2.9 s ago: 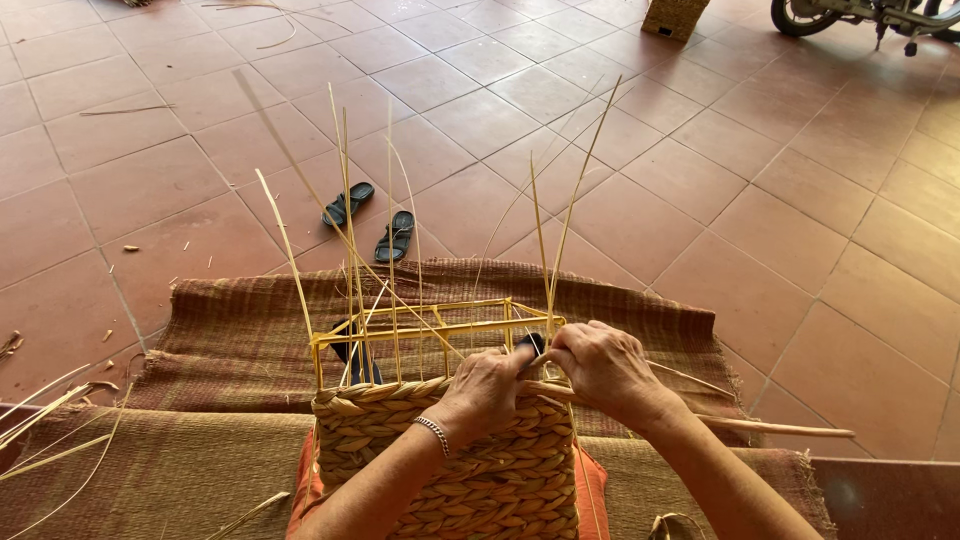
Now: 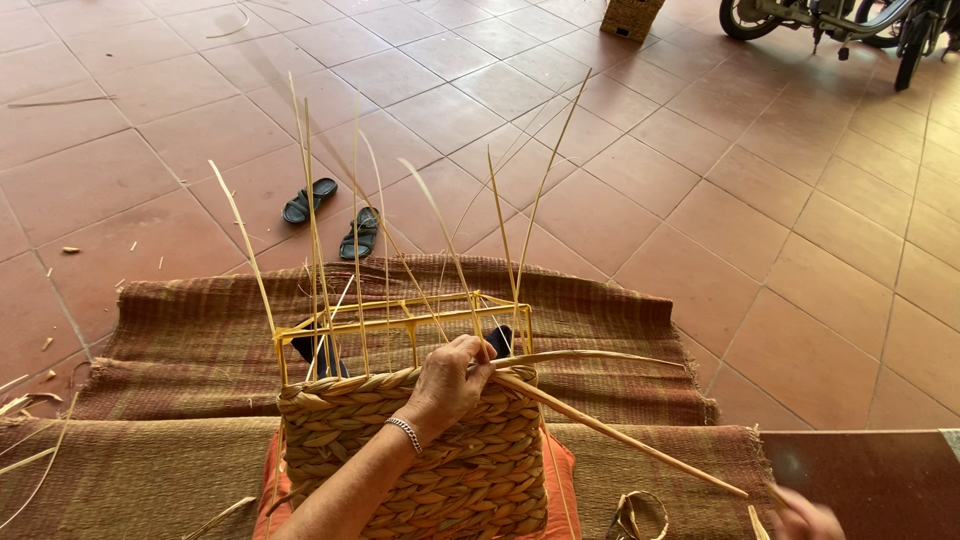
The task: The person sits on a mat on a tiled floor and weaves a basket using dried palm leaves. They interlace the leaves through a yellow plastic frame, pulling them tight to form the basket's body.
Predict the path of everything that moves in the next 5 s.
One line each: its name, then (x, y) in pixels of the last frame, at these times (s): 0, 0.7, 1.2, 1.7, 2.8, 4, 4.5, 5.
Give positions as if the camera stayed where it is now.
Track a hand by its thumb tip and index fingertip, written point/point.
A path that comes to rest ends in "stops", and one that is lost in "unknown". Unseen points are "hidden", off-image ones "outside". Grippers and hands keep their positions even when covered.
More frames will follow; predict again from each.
long twisted dried palm leaf: hidden (670, 397) (658, 403) (626, 396) (679, 383) (617, 428) (576, 404) (723, 342)
left hand: (492, 363)/(488, 362) (491, 381)/(487, 381) (492, 368)/(488, 373) (493, 353)/(481, 327) (540, 375)/(528, 363) (495, 323)/(500, 325) (522, 330)/(516, 320) (548, 366)/(534, 327)
right hand: (741, 506)/(729, 490) (513, 361)/(515, 354) (499, 355)/(520, 349) (596, 384)/(603, 389) (572, 315)/(572, 302) (608, 378)/(600, 349) (562, 407)/(574, 402) (599, 325)/(605, 317)

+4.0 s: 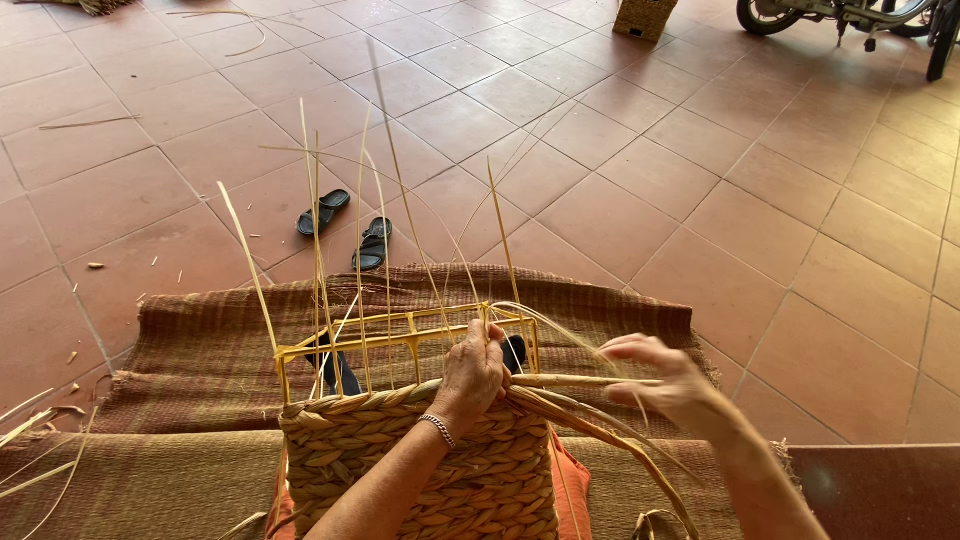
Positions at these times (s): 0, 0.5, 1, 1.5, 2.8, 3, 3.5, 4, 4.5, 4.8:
long twisted dried palm leaf: (622, 445) (579, 419) (730, 355) (534, 275) (519, 346) (442, 395) (517, 324) (659, 334) (646, 246) (294, 261)
left hand: (493, 337)/(499, 338) (521, 344)/(514, 334) (548, 381)/(533, 341) (512, 360)/(504, 349) (531, 376)/(514, 369) (505, 382)/(506, 368) (508, 368)/(518, 351) (524, 367)/(527, 371) (555, 366)/(556, 349) (509, 346)/(521, 345)
right hand: (611, 394)/(602, 363) (565, 423)/(578, 418) (599, 338)/(605, 330) (519, 343)/(537, 347) (554, 334)/(554, 324) (576, 323)/(572, 328) (626, 337)/(612, 338) (669, 345)/(657, 336) (554, 370)/(554, 344) (544, 381)/(557, 370)

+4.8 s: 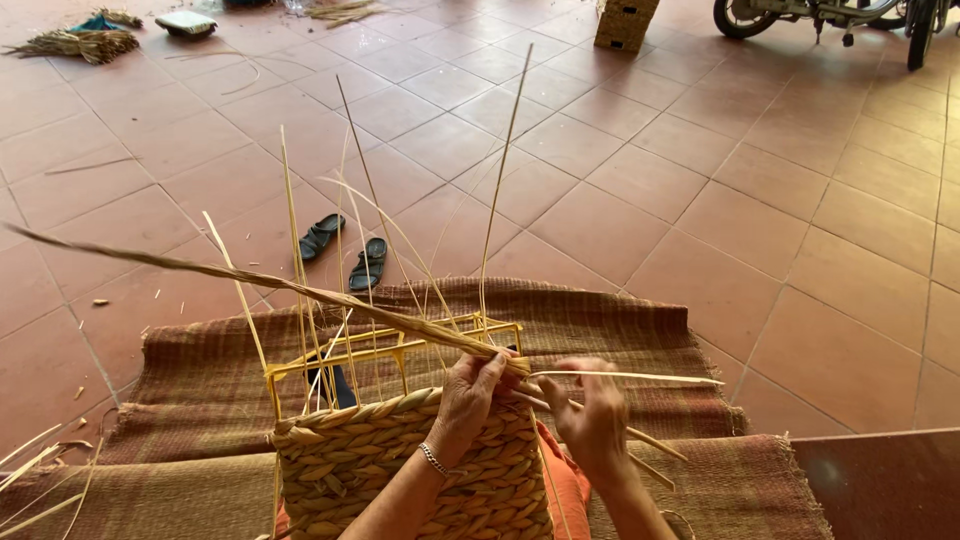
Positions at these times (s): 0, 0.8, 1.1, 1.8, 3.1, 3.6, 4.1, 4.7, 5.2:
long twisted dried palm leaf: (285, 285) (366, 375) (370, 417) (378, 424) (470, 477) (454, 492) (478, 508) (496, 514) (466, 366)
left hand: (500, 357)/(512, 356) (525, 390)/(522, 367) (524, 375)/(519, 378) (511, 371)/(516, 370) (513, 362)/(496, 337) (510, 363)/(493, 343) (514, 375)/(508, 373) (511, 394)/(502, 370) (463, 366)/(478, 382)
right hand: (536, 390)/(548, 379) (632, 426)/(640, 426) (553, 446)/(559, 456) (545, 367)/(539, 366) (530, 359)/(513, 363) (529, 366)/(516, 366) (532, 375)/(519, 378) (541, 412)/(532, 373) (553, 352)/(537, 360)

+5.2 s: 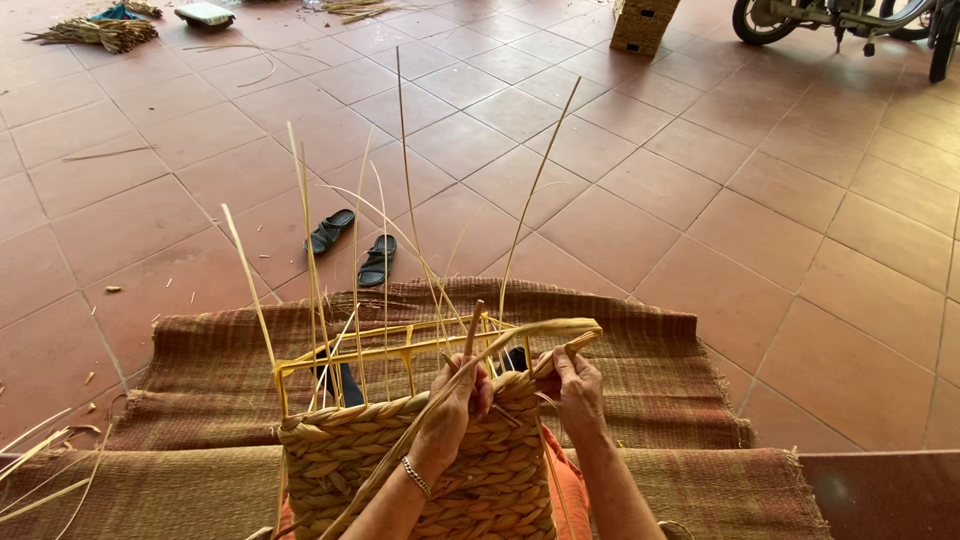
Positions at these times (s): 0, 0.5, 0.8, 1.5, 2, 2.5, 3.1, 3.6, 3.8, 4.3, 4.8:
long twisted dried palm leaf: (473, 364) (549, 272) (581, 253) (638, 320) (628, 289) (639, 423) (602, 402) (404, 343) (322, 298) (410, 424) (324, 499)
left hand: (470, 364)/(485, 381) (480, 335)/(491, 361) (519, 393)/(519, 364) (528, 391)/(514, 391) (508, 387)/(501, 403) (505, 429)/(519, 407) (502, 371)/(497, 377) (448, 386)/(445, 337) (412, 398)/(418, 373) (354, 434)/(371, 401) (460, 380)/(465, 368)
right hand: (559, 354)/(543, 361) (562, 368)/(550, 369) (569, 371)/(548, 372) (552, 383)/(549, 382) (548, 376)/(545, 373) (523, 378)/(515, 360) (513, 356)/(514, 357) (501, 377)/(500, 375) (503, 377)/(501, 375) (508, 356)/(503, 341) (497, 386)/(488, 374)

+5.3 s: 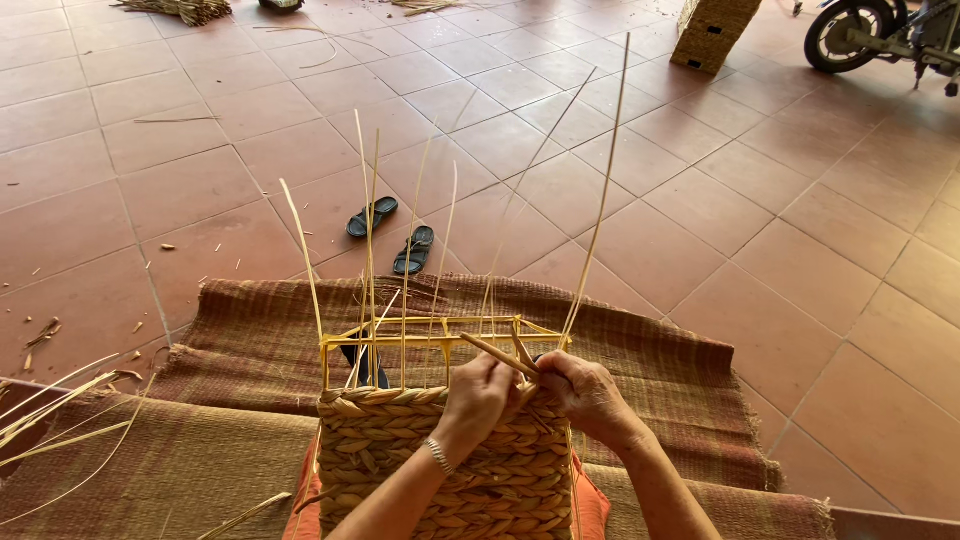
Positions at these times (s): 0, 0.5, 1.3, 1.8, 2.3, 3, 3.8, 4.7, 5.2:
woven basket on yellow frame: (446, 435) (447, 435) (487, 435) (488, 425) (485, 425) (456, 437) (469, 438) stops
long twisted dried palm leaf: (322, 495) (483, 471) (488, 528) (492, 524) (493, 524) (470, 512) (498, 485) (387, 410) (466, 447)
long greenish dried palm leaf: hidden hidden hidden hidden outside outside (328, 401) (323, 485) (342, 484)
left hand: (511, 361)/(518, 375) (491, 398)/(480, 364) (202, 479)/(204, 471) outside outside outside/(194, 538) (548, 379)/(543, 374) (491, 371)/(498, 364) (515, 357)/(509, 363)
right hand: (537, 374)/(535, 372) (533, 389)/(528, 385) (583, 360)/(589, 351) (567, 362)/(574, 356) (572, 363)/(581, 357) (557, 383)/(562, 378) (566, 400)/(568, 391) (542, 386)/(538, 370) (542, 375)/(541, 365)

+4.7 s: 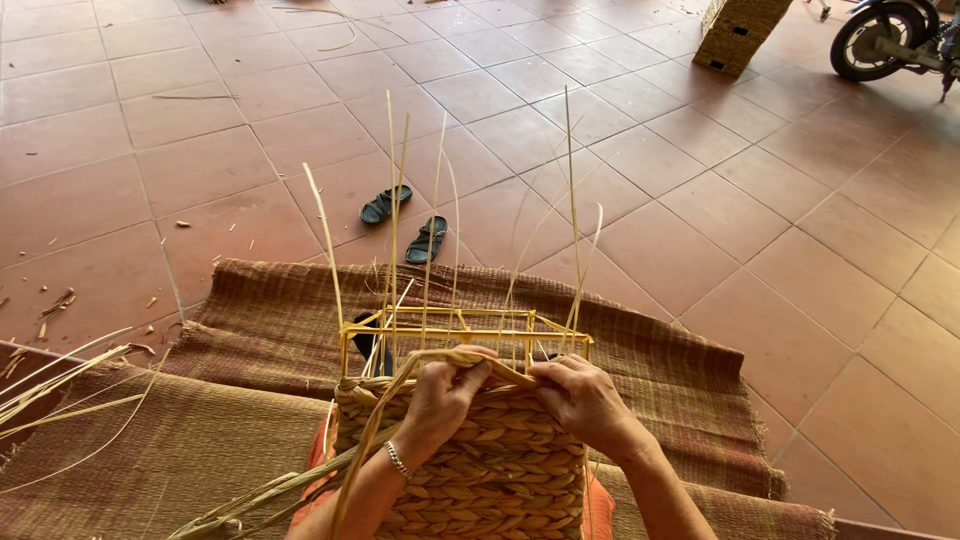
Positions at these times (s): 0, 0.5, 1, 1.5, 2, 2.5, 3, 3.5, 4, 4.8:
long twisted dried palm leaf: (382, 402) (459, 442) (461, 435) (428, 410) (359, 378) (321, 494) (288, 479) (341, 310) (286, 415) (298, 418)
long greenish dried palm leaf: (315, 472) (335, 473) (333, 426) (276, 492) (285, 497) (246, 390) (496, 208) (392, 461) (464, 424) (476, 416)
left hand: (487, 368)/(495, 362) (512, 356)/(507, 361) (470, 389)/(465, 345) (429, 430)/(417, 359) (451, 417)/(468, 378) (482, 401)/(482, 383) (504, 355)/(497, 362) (494, 398)/(477, 348) (463, 379)/(468, 358) (484, 383)/(474, 380)
right hand: (538, 386)/(534, 369) (538, 375)/(538, 365) (525, 385)/(519, 378) (533, 364)/(535, 367) (525, 367)/(513, 359) (515, 377)/(515, 357) (523, 369)/(515, 367) (503, 384)/(497, 376) (503, 378)/(506, 369) (509, 367)/(515, 368)

